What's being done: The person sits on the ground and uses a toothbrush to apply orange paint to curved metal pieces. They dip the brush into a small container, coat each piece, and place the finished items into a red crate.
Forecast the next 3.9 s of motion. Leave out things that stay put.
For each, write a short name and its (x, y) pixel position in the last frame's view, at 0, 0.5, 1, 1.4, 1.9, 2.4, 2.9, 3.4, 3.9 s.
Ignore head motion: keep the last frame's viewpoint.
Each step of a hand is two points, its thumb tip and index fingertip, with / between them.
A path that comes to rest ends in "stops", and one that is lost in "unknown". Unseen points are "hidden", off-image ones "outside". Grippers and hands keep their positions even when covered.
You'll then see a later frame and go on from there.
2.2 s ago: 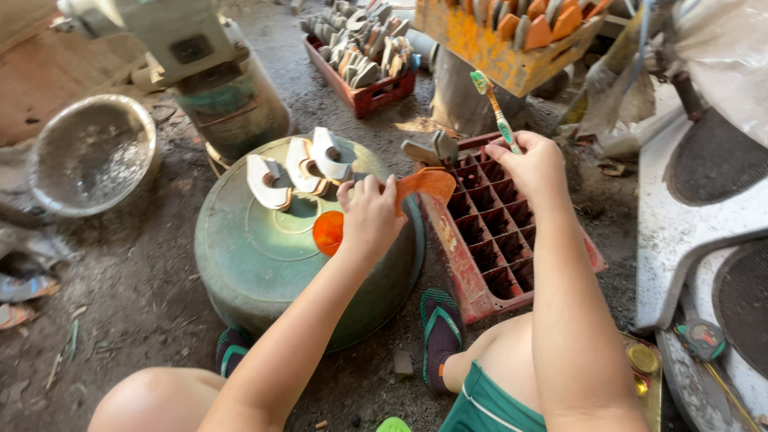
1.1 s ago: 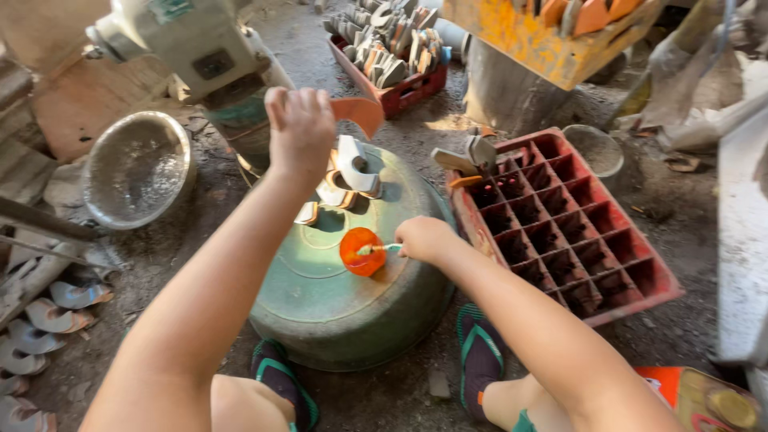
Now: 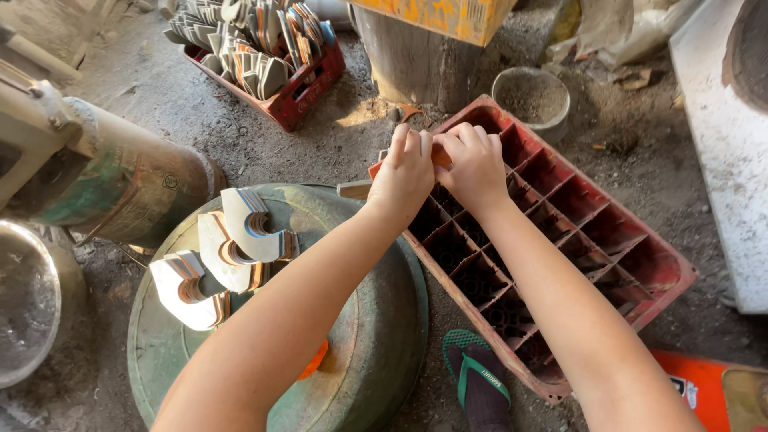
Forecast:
orange painted curved metal piece: (439, 154) (455, 152) (429, 166) (421, 180) (435, 179) (449, 181) (449, 179) (469, 181) (475, 193)
left hand: (409, 175)/(406, 154) (425, 162)/(425, 136) (421, 170)/(456, 130) (399, 162)/(402, 158) (403, 174)/(404, 172) (409, 173)/(407, 178) (416, 178)/(409, 174) (423, 175)/(414, 174) (422, 177)/(420, 166)
right hand: (431, 162)/(435, 143) (435, 153)/(447, 142) (435, 150)/(445, 137) (439, 161)/(451, 137) (443, 167)/(450, 149) (441, 183)/(455, 159) (442, 176)/(463, 154) (468, 159)/(455, 155) (455, 160)/(439, 164)

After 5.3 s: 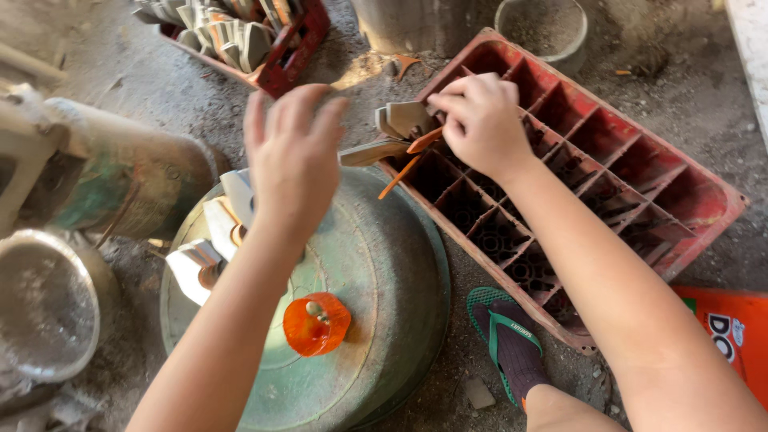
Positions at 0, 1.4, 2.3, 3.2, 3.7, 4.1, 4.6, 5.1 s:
light grey curved metal piece: hidden (252, 260) (238, 268) (245, 346) (299, 366) (226, 390) (170, 399) (137, 380)
dark grey curved metal piece: hidden hidden hidden (250, 341) (299, 353) (288, 368) (189, 404) (203, 417)
left hand: (335, 128)/(340, 102) (254, 338)/(251, 329) (252, 334)/(250, 326) (267, 351)/(279, 334) (298, 368)/(296, 362) (251, 397)/(247, 389) (177, 393)/(179, 374) (166, 408)/(68, 406)
right hand: (453, 116)/(435, 105) (280, 282)/(282, 260) (252, 268)/(260, 259) (294, 355)/(290, 343) (306, 369)/(314, 344) (330, 385)/(308, 364) outside/(175, 408) (195, 353)/(208, 306)

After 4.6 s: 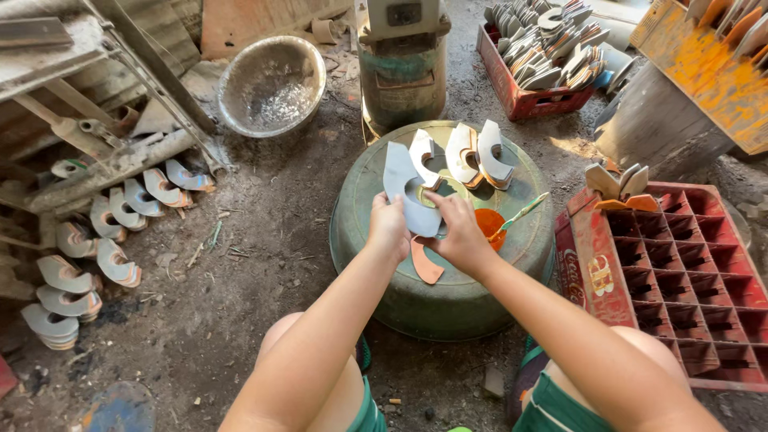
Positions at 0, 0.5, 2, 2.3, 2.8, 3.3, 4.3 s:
light grey curved metal piece: (401, 190) (426, 163) (499, 186) (512, 182) (468, 198) (462, 206) (494, 221)
dark grey curved metal piece: (408, 202) (430, 212) hidden hidden hidden hidden hidden
left hand: (397, 192)/(397, 185) (423, 189)/(392, 141) (469, 246)/(481, 200) (469, 244)/(485, 194) (439, 244)/(439, 219) (436, 251)/(432, 229) (506, 252)/(488, 232)
right hand: (418, 242)/(426, 193) (466, 179)/(469, 168) (524, 167)/(498, 151) (542, 158)/(513, 146) (521, 210)/(521, 197) (528, 216)/(524, 218) (522, 222)/(520, 223)

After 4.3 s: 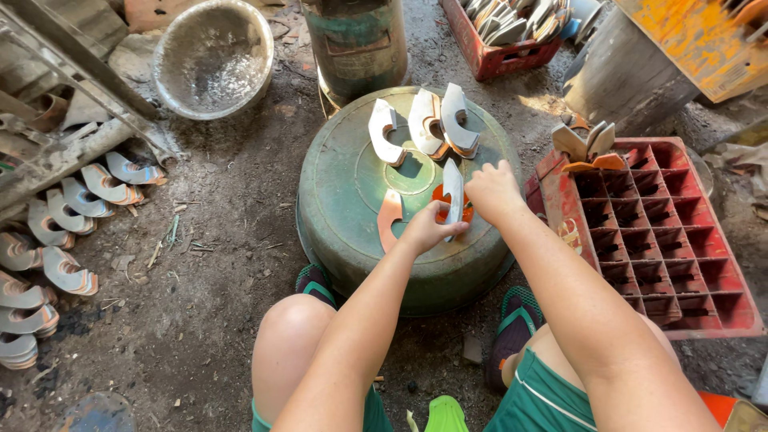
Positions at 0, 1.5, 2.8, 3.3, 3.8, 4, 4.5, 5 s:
green and white toothbrush: hidden (479, 192) hidden (470, 191) (468, 187) (468, 184) (466, 179) (469, 210)
light grey curved metal piece: (454, 196) (423, 192) (443, 195) stops
left hand: (466, 227)/(448, 207) (440, 216)/(424, 201) (453, 232)/(442, 211) (453, 232)/(442, 215) (453, 232)/(442, 216) (453, 228)/(443, 210) stops
right hand: (481, 195)/(479, 196) (498, 187)/(495, 189) (468, 184)/(465, 183) (487, 184)/(487, 187) (465, 192)/(465, 193) (456, 193)/(456, 194) (482, 173)/(486, 175) (484, 209)/(491, 212)

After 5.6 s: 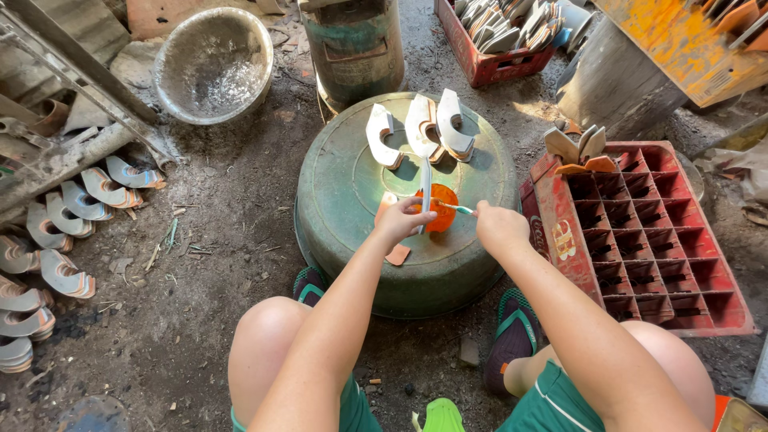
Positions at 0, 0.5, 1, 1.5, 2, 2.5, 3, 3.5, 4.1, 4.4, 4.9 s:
green and white toothbrush: (463, 210) (474, 209) (476, 212) (478, 214) (479, 217) (481, 218) (484, 202) (484, 201) (489, 206) (486, 209) (480, 194)
light grey curved metal piece: (426, 192) (400, 187) (458, 214) (460, 211) (458, 210) (463, 211) (465, 207) (467, 207) (475, 211) (470, 210) (429, 123)
left hand: (434, 216)/(426, 203) (411, 216)/(396, 201) (474, 264)/(458, 235) (471, 257)/(455, 229) (470, 256)/(455, 230) (472, 257)/(458, 230) (475, 255)/(459, 226) (477, 258)/(461, 227) (480, 262)/(466, 233) (479, 260)/(464, 231) (431, 195)/(414, 158)
right hand: (480, 213)/(486, 216) (490, 215)/(492, 215) (491, 213)/(497, 216) (487, 211)/(497, 215) (490, 216)/(494, 231) (491, 218)/(497, 230) (494, 208)/(507, 202) (492, 207)/(502, 199) (493, 209)/(505, 203) (500, 208)/(506, 221) (507, 194)/(513, 208)

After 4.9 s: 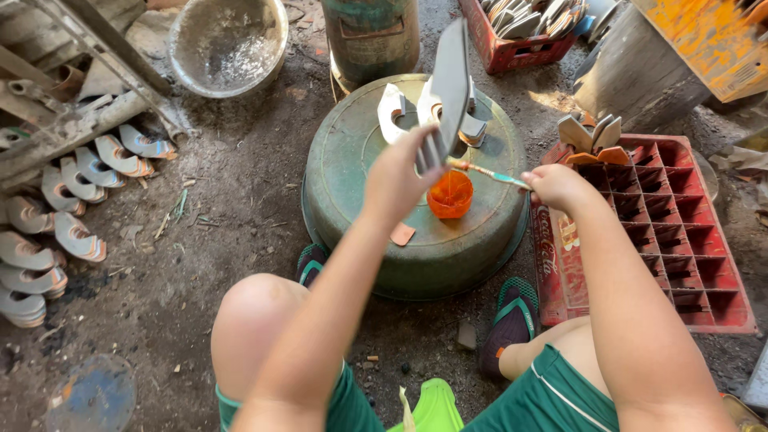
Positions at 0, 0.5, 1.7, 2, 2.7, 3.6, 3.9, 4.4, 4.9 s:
green and white toothbrush: (494, 175) (506, 182) (499, 161) (489, 176) (479, 158) (495, 150) (474, 159) (482, 149) (505, 141)
light grey curved metal piece: (450, 94) (401, 119) (408, 136) (417, 139) (434, 147) (445, 150) (443, 152) (445, 154) (449, 147)
left hand: (446, 170)/(432, 130) (381, 171)/(379, 144) (387, 179)/(385, 156) (383, 173)/(391, 165) (398, 176)/(417, 159) (402, 182)/(421, 169) (405, 179)/(421, 169) (406, 178)/(424, 166) (404, 176)/(424, 160)
right hand: (522, 176)/(527, 192) (520, 187)/(505, 195) (518, 176)/(519, 168) (501, 182)/(491, 185) (489, 173)/(484, 161) (501, 166)/(500, 155) (490, 172)/(488, 162) (488, 168)/(485, 160) (518, 155)/(512, 141)

